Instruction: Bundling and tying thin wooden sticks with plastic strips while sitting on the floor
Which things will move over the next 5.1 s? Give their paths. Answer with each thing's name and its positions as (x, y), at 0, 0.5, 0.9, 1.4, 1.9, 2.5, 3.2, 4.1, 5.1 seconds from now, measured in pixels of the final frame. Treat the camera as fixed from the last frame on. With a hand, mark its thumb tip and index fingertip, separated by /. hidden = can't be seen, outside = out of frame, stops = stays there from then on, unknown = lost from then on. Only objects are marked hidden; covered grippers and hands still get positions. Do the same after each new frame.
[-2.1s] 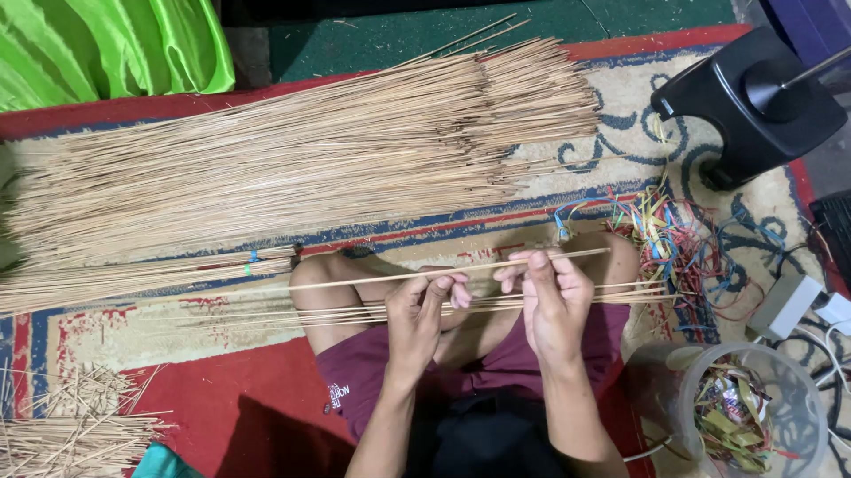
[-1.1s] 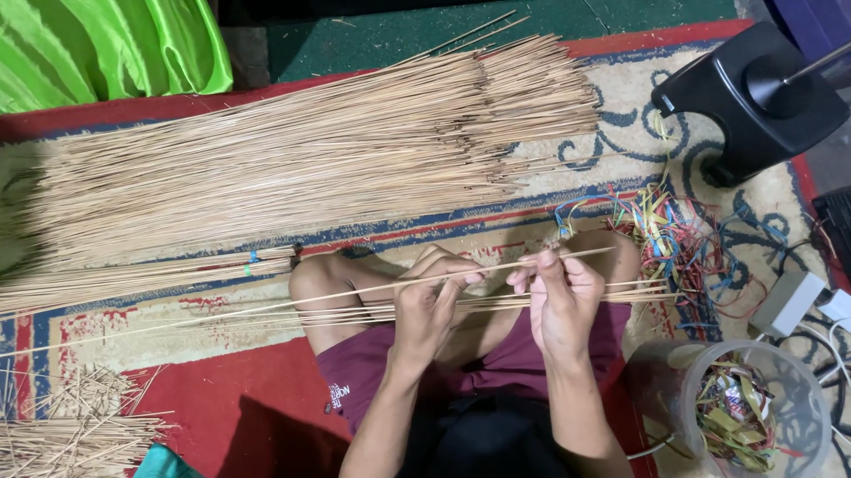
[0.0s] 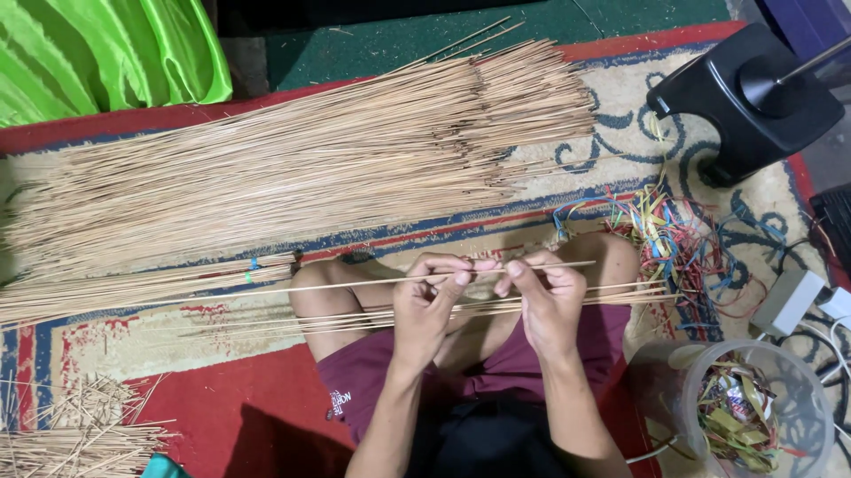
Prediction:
thin wooden stick: (303, 288) (277, 287) (281, 277) (279, 278) (277, 274) (261, 271) (266, 284) (265, 293) (252, 253)
left hand: (466, 272)/(466, 266) (442, 263)/(434, 255) (422, 258)/(418, 256) (421, 259)/(419, 264) (419, 255)/(419, 260) (423, 253)/(422, 259) (401, 258)/(400, 267) (402, 261)/(405, 266) (447, 255)/(430, 254)
right hand: (508, 262)/(507, 272) (547, 254)/(525, 256) (553, 260)/(544, 233) (530, 258)/(518, 250) (492, 267)/(484, 274) (522, 251)/(503, 255) (546, 255)/(509, 270) (489, 260)/(483, 266) (488, 255)/(485, 269)

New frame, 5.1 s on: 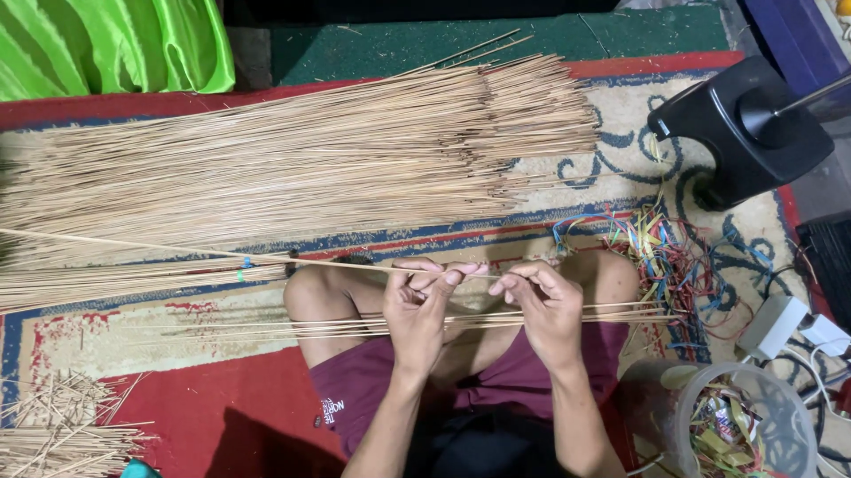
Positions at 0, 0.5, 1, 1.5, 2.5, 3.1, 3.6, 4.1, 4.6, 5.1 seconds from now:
thin wooden stick: (259, 258) (263, 267) (390, 262) (422, 318) hidden hidden hidden hidden hidden hidden
thin wooden stick: hidden hidden hidden hidden hidden hidden (381, 198) (426, 201) (479, 208) (571, 236)
left hand: (461, 269)/(443, 266) (433, 262)/(436, 260) (393, 260)/(406, 253) (399, 283)/(391, 248) (409, 256)/(407, 254) (363, 223)/(360, 219) (322, 196)/(326, 187) (329, 201)/(339, 210) (391, 220)/(393, 215) (413, 243)/(417, 241)
right hand: (502, 271)/(497, 284) (508, 265)/(507, 274) (526, 273)/(518, 277) (542, 314)/(556, 315) (508, 246)/(501, 243) (469, 197)/(466, 195) (545, 191)/(543, 191) (585, 177)/(606, 175) (575, 178)/(593, 165) (651, 219)/(631, 224)

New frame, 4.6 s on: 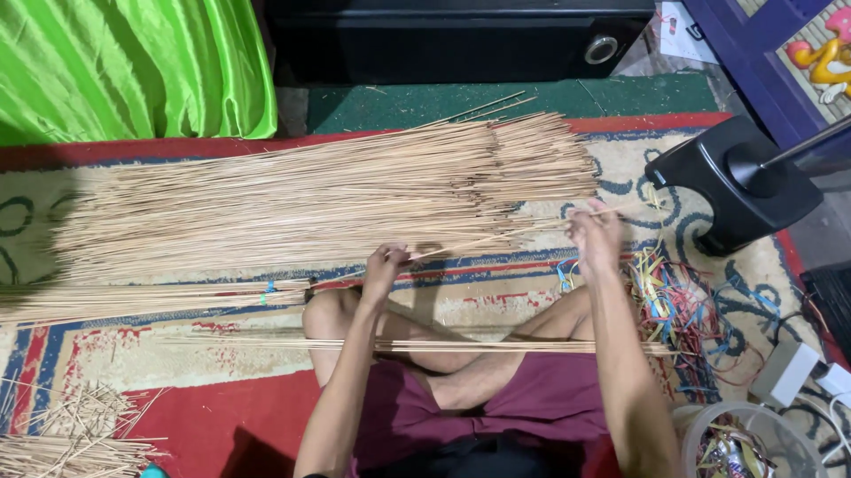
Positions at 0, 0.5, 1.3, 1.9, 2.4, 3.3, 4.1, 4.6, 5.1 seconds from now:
thin wooden stick: (485, 240) (567, 261) (593, 275) (593, 293) (592, 292) (592, 291) (602, 273) (600, 311) (588, 288)
left hand: (405, 249)/(407, 245) (424, 264)/(428, 263) (424, 279)/(426, 276) (433, 308)/(448, 307) (451, 312)/(463, 310) (440, 303)/(442, 304) (430, 310)/(429, 315) (446, 306)/(453, 304) (459, 315)/(469, 309)
right hand: (572, 214)/(590, 203) (640, 248)/(623, 253) (604, 263)/(588, 277) (542, 297)/(526, 302) (522, 303)/(509, 309) (536, 299)/(520, 304) (520, 296)/(515, 304) (485, 315)/(485, 311) (502, 310)/(488, 316)

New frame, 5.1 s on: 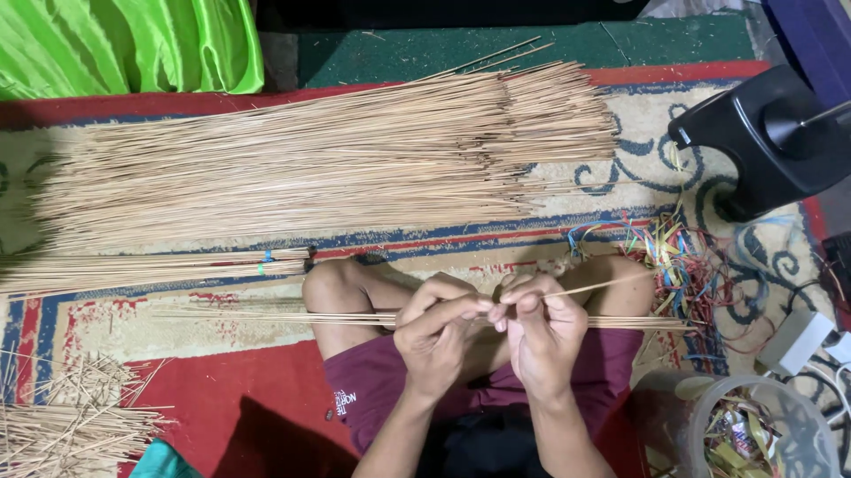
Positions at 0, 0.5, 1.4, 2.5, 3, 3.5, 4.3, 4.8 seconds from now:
thin wooden stick: (625, 279) (634, 286) (633, 290) (640, 303) (642, 297) (649, 295) (650, 305) (653, 292)
left hand: (475, 306)/(486, 300) (471, 303)/(453, 291) (468, 290)/(452, 285) (498, 295)/(497, 298) (474, 295)/(467, 264) (489, 297)/(497, 295) (486, 302)/(482, 278) (477, 314)/(486, 315)
right hand: (524, 300)/(506, 304) (511, 297)/(503, 304) (540, 282)/(527, 286) (533, 297)/(510, 303) (546, 292)/(526, 292) (519, 293)/(510, 295) (535, 295)/(534, 300) (534, 289)/(521, 298)

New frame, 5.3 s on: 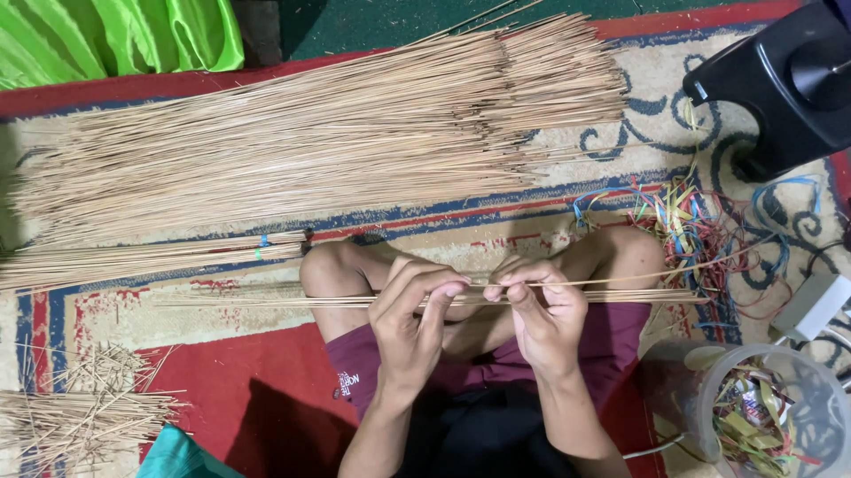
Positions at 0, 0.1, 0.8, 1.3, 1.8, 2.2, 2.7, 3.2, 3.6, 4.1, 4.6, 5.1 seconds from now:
thin wooden stick: (645, 275) (644, 276) (637, 261) (633, 249) (630, 263) (630, 265) (630, 260) (629, 259) (626, 253) (620, 242) (638, 253) (647, 253)
left hand: (455, 280)/(465, 283) (451, 280)/(464, 283) (458, 285)/(459, 281) (450, 280)/(461, 277) (453, 287)/(454, 282) (450, 280)/(450, 278) (448, 278)/(448, 279) (446, 275)/(446, 277) (445, 273)/(445, 273) (447, 262)/(455, 265) (456, 277)/(469, 272) (473, 281)/(486, 279)
right hand: (515, 282)/(502, 283) (510, 286)/(499, 284) (498, 281)/(485, 278) (504, 274)/(493, 273) (502, 279)/(491, 276) (497, 278)/(487, 274) (495, 273)/(483, 270) (493, 274)/(481, 269) (493, 270)/(481, 268) (495, 265)/(483, 263) (526, 261)/(513, 260) (534, 268)/(520, 268)

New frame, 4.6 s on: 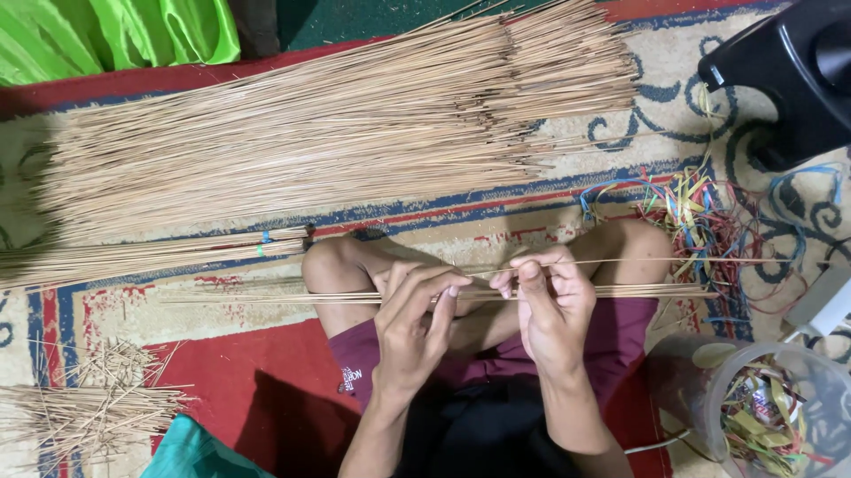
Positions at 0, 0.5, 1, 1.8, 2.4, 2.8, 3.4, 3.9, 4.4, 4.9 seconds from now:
thin wooden stick: (645, 260) (654, 260) (660, 270) (670, 292) (653, 302) (634, 298) (604, 279) (598, 279) (596, 292) (591, 285)
left hand: (454, 284)/(468, 279) (472, 288)/(485, 286) (481, 289)/(489, 286) (497, 301)/(493, 296) (475, 284)/(494, 283) (470, 275)/(484, 268) (476, 276)/(482, 284) (454, 277)/(472, 288) (455, 277)/(466, 287) (462, 281)/(471, 289)
right hand: (528, 265)/(515, 264) (536, 273)/(522, 272) (515, 282)/(505, 280) (515, 288)/(506, 288) (523, 281)/(512, 277) (503, 276)/(491, 274) (518, 271)/(496, 271) (516, 274)/(491, 274) (511, 279)/(497, 260) (522, 277)/(510, 260)

